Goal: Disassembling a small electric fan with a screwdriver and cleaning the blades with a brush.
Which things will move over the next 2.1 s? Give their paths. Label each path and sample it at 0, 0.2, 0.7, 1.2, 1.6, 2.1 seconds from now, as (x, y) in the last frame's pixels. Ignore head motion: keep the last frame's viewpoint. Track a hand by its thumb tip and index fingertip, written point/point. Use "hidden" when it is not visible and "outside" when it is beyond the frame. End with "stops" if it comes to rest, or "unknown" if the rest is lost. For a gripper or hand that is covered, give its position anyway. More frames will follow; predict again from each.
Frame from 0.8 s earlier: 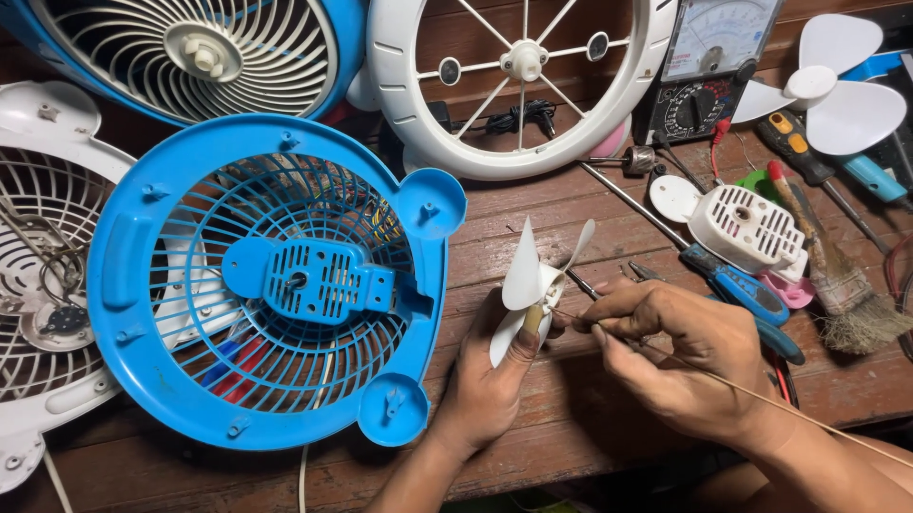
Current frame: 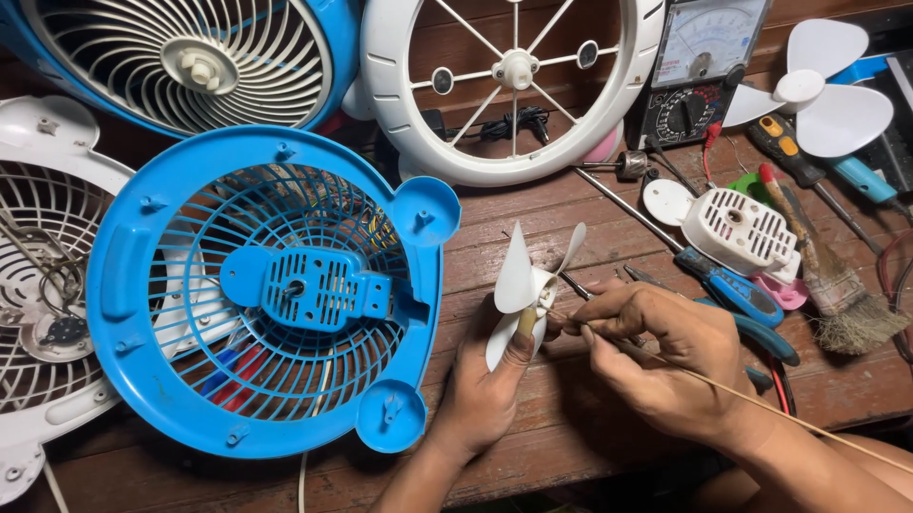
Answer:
white three-blade fan propeller: (534, 292) (533, 291) (543, 293) (544, 297) (542, 299) (528, 324)
long thin bamboo stick: (749, 395) (746, 375) (754, 382) (741, 319) (758, 315) (748, 339)
left hand: (533, 324)/(542, 284) (530, 327)/(555, 305) (537, 348)/(559, 329) (580, 371)/(525, 264) (554, 343)/(566, 338) (550, 348)/(539, 337)
right hand: (589, 337)/(611, 345) (595, 333)/(621, 342) (605, 327)/(622, 329) (591, 313)/(599, 306) (583, 319)/(596, 316) (609, 337)/(617, 337)

